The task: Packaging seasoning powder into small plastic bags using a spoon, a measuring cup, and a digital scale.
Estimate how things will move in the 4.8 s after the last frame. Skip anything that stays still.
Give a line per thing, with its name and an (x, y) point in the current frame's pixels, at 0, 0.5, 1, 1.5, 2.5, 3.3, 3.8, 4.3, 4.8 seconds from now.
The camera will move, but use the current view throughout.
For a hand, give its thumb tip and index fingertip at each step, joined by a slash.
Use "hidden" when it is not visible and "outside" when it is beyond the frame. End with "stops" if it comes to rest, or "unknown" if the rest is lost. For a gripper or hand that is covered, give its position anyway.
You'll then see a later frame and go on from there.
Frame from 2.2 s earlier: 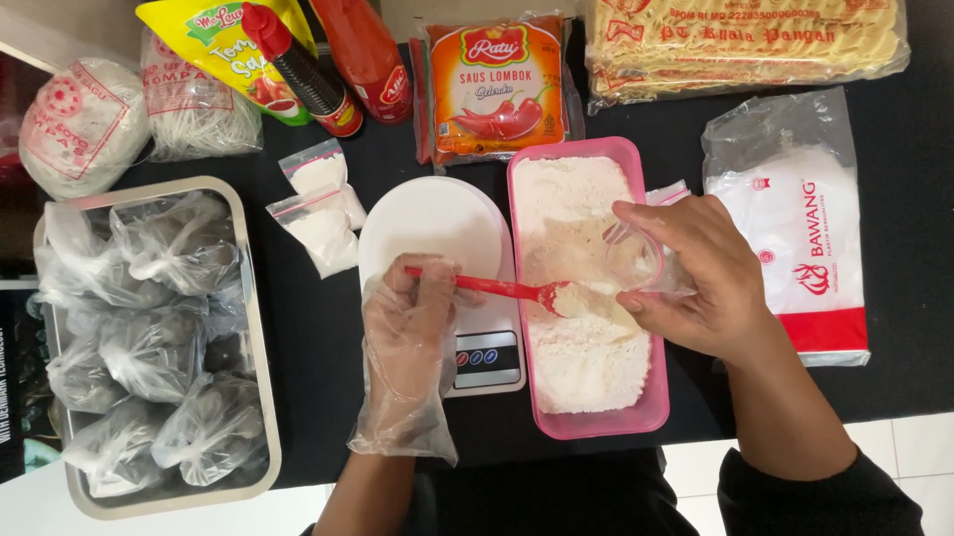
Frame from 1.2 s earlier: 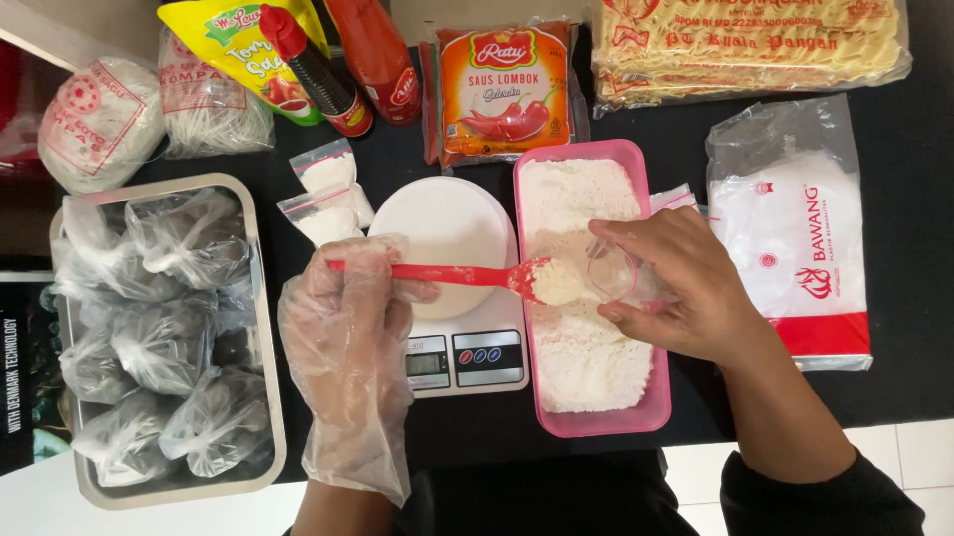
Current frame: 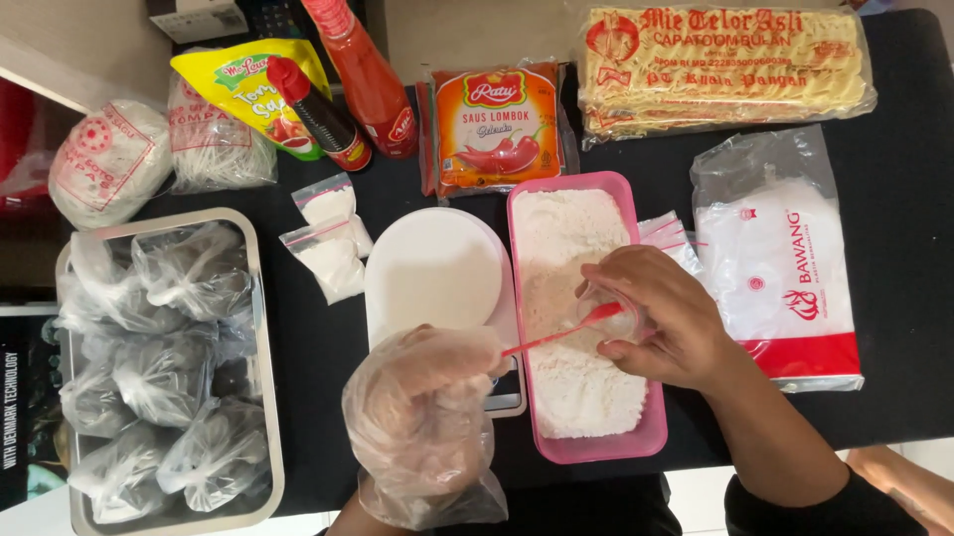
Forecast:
red plastic spoon: (534, 344) (466, 312) (485, 317) (514, 330) (540, 332) (516, 382) (502, 349) (500, 341) (488, 342)
small clear zip bag: (616, 316) (621, 301) (642, 292) (642, 294) (601, 319) (621, 298) (623, 296) (623, 298) (618, 302)
left hand: (463, 371)/(489, 352) (364, 307)/(401, 314) (429, 319)/(445, 318) (469, 310)/(480, 320) (490, 352)/(523, 331) (472, 391)/(493, 384) (452, 324)/(466, 338) (447, 311)/(465, 325) (430, 311)/(449, 326)
right hand: (598, 352)/(588, 273) (609, 333)/(595, 254) (631, 324)/(619, 245) (637, 328)/(626, 247) (583, 342)/(569, 276) (610, 329)/(611, 258) (612, 327)/(612, 255) (610, 328)/(612, 259) (607, 330)/(605, 262)

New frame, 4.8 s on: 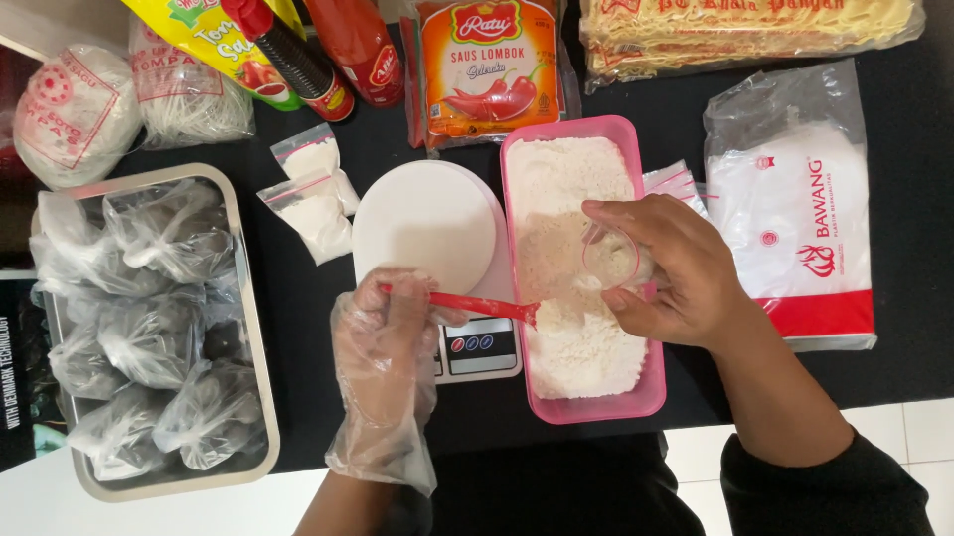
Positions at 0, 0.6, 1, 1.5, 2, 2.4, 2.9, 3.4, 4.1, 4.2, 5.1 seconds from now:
red plastic spoon: (477, 304) (450, 266) (540, 310) (433, 300) (503, 283) (498, 278) (413, 272) (554, 316) (536, 335) (508, 339) (487, 290)
small clear zip bag: (616, 261) (594, 279) (603, 277) (615, 259) (624, 253) (622, 253) (600, 262) (619, 273) (627, 269) (627, 262) (623, 259)
left hand: (414, 272)/(437, 287) (365, 233)/(388, 237) (508, 369)/(518, 333) (340, 323)/(365, 314) (458, 277)/(478, 282) (441, 268)/(464, 273) (311, 258)/(337, 266) (573, 380)/(552, 341) (499, 431)/(504, 374) (441, 429)/(451, 384) (427, 278)/(454, 283)
right hand: (603, 290)/(603, 217) (576, 309)/(564, 232) (581, 302)/(568, 226) (602, 288)/(597, 213) (608, 283)/(608, 205) (606, 284)/(606, 206) (587, 291)/(577, 216) (606, 299)/(593, 224) (614, 301)/(601, 219) (617, 289)/(604, 216) (618, 301)/(600, 210)

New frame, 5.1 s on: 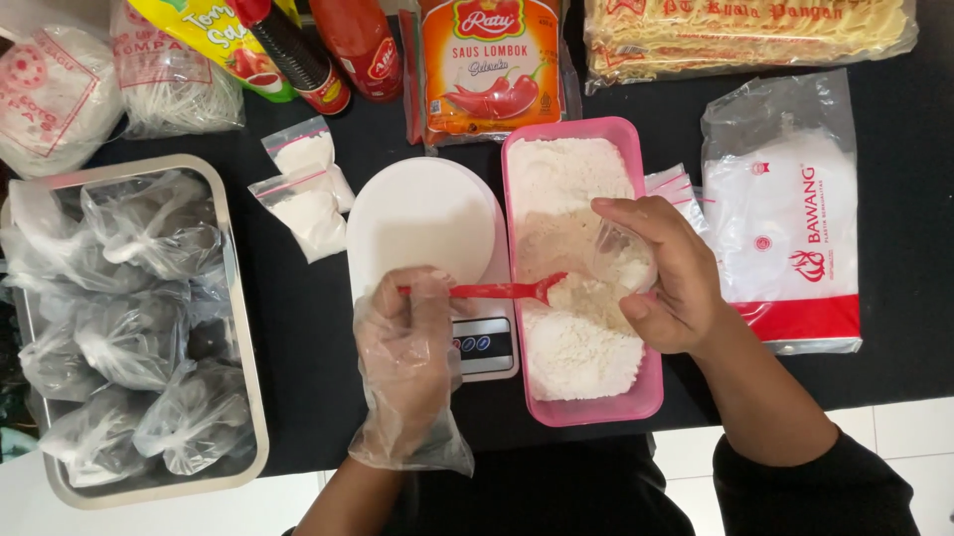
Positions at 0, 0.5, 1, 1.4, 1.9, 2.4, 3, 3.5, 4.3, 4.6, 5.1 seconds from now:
red plastic spoon: (492, 290) (486, 290) (482, 292) (446, 296) (517, 260) (542, 304) (509, 276) (494, 275) (490, 282) (487, 281) (475, 282)
left hand: (431, 277)/(458, 282) (420, 271)/(444, 281) (421, 273)/(445, 283) (350, 277)/(374, 289) (451, 242)/(471, 251) (493, 372)/(493, 339) (478, 286)/(486, 281) (430, 260)/(458, 268) (431, 267)/(454, 275) (425, 264)/(449, 272) (398, 259)/(426, 271)
right hand: (623, 303)/(604, 211) (614, 292)/(602, 215) (609, 280)/(598, 213) (605, 287)/(592, 217) (592, 296)/(579, 227) (605, 289)/(589, 223) (620, 284)/(613, 213) stops

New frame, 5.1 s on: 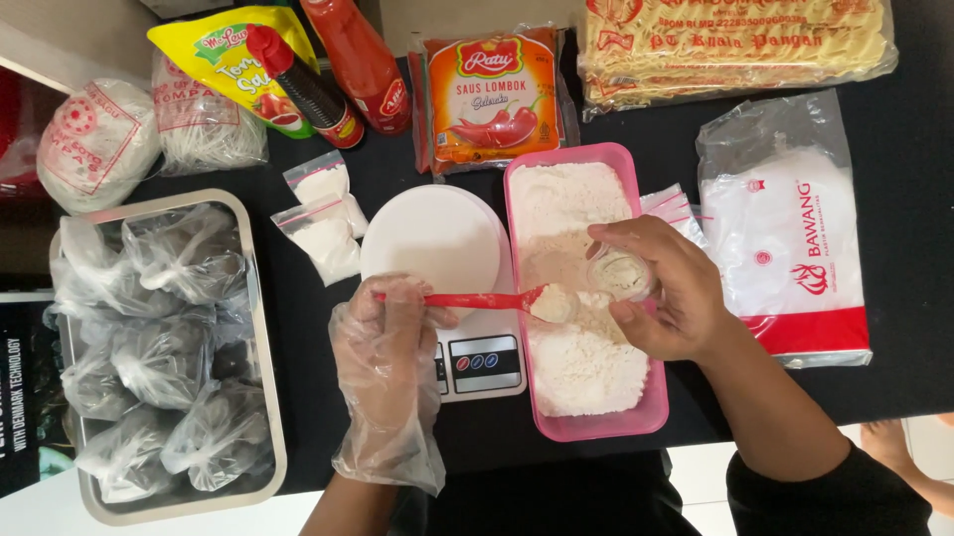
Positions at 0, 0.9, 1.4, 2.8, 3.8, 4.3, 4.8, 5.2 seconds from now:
red plastic spoon: (477, 301) (562, 323) (556, 354) (533, 308) (523, 293) stops
small clear zip bag: (620, 274) (612, 288) (631, 285) (632, 253) (594, 271) (589, 291) (598, 299) (609, 321)
left hand: (404, 280)/(431, 291) (501, 358)/(537, 332) (532, 404)/(533, 380) (518, 292)/(482, 245) (559, 331)/(565, 325) (575, 296)/(570, 299) (567, 312)/(576, 327) (559, 342)/(594, 331)
right hand: (611, 302)/(604, 235) (592, 312)/(580, 240) (610, 307)/(603, 233) (634, 294)/(644, 177) (618, 234)/(624, 232) (631, 278)/(614, 278) (656, 280)/(628, 291) (641, 267)/(632, 218)

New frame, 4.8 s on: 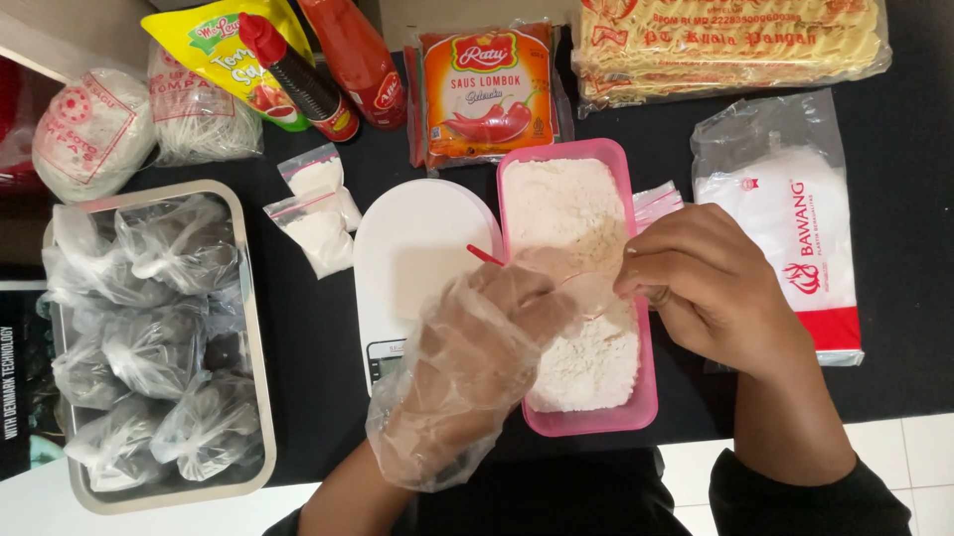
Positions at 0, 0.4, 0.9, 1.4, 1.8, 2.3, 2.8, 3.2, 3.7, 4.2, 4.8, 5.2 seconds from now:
red plastic spoon: (486, 258) (486, 258) (486, 258) (486, 258) (486, 258) (486, 258) (486, 258) (486, 258) (486, 258) (532, 303) (499, 263) (482, 261)
small clear zip bag: (587, 295) (597, 317) (576, 312) (588, 316) (586, 313) (579, 272) (610, 291) (599, 281) (646, 253) (649, 266) (651, 266) (642, 266)
left hand: (557, 308)/(566, 323) (547, 337)/(581, 325) (529, 314)/(556, 317) (546, 324)/(590, 316) (549, 340)/(575, 330) (562, 300)/(568, 282) (581, 315)/(591, 303) (573, 303)/(590, 297) (472, 289)/(403, 210) (520, 283)/(529, 272) (461, 266)/(470, 264) (427, 249)/(449, 258)
right hand: (645, 276)/(618, 287) (630, 264)/(622, 214) (633, 300)/(601, 282) (628, 314)/(617, 315) (623, 293)/(618, 310) (568, 366)/(599, 203) (557, 331)/(597, 234) (560, 325)/(590, 235) (612, 294)/(620, 228) (631, 318)/(640, 214) (619, 303)/(645, 212) (614, 300)/(640, 210)

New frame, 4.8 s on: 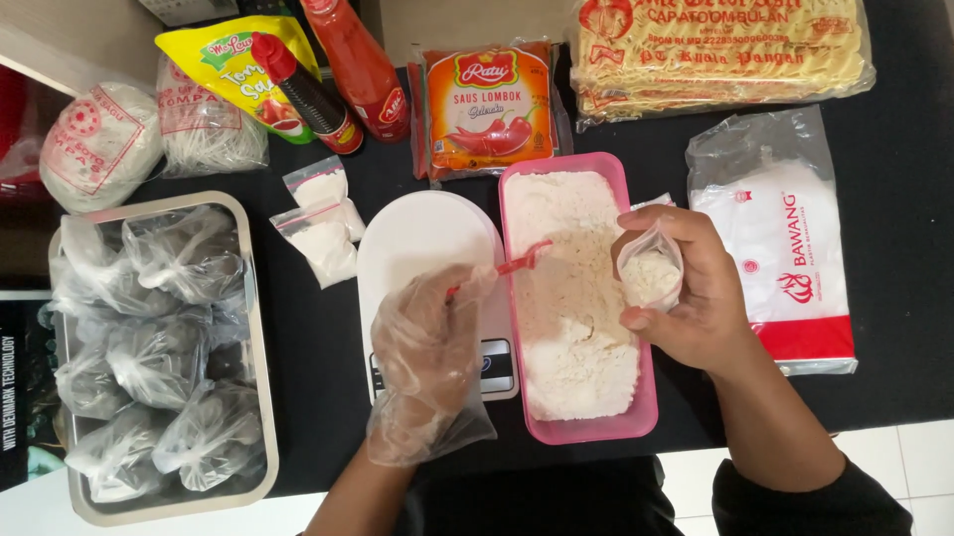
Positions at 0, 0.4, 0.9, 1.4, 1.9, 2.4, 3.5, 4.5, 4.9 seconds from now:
red plastic spoon: (504, 270) (487, 267) (481, 274) (415, 275) (509, 294) (532, 338) (496, 303) (466, 283) (476, 273)
small clear zip bag: (650, 272) (641, 272) (635, 276) (604, 280) (602, 290) (608, 293) (612, 287) (626, 269) (606, 278)
left hand: (465, 273)/(474, 271) (432, 256)/(453, 266) (416, 247)/(445, 269) (329, 257)/(349, 264) (450, 283)/(467, 286) (464, 351)/(471, 322) (453, 296)/(460, 302) (405, 253)/(430, 272) (398, 235)/(433, 251)
right hand: (620, 308)/(644, 221) (614, 306)/(639, 218) (605, 315)/(622, 219) (578, 319)/(591, 230) (560, 331)/(569, 244) (580, 328)/(599, 256) (577, 330)/(596, 241) (597, 298)/(620, 221) (566, 313)/(591, 231)

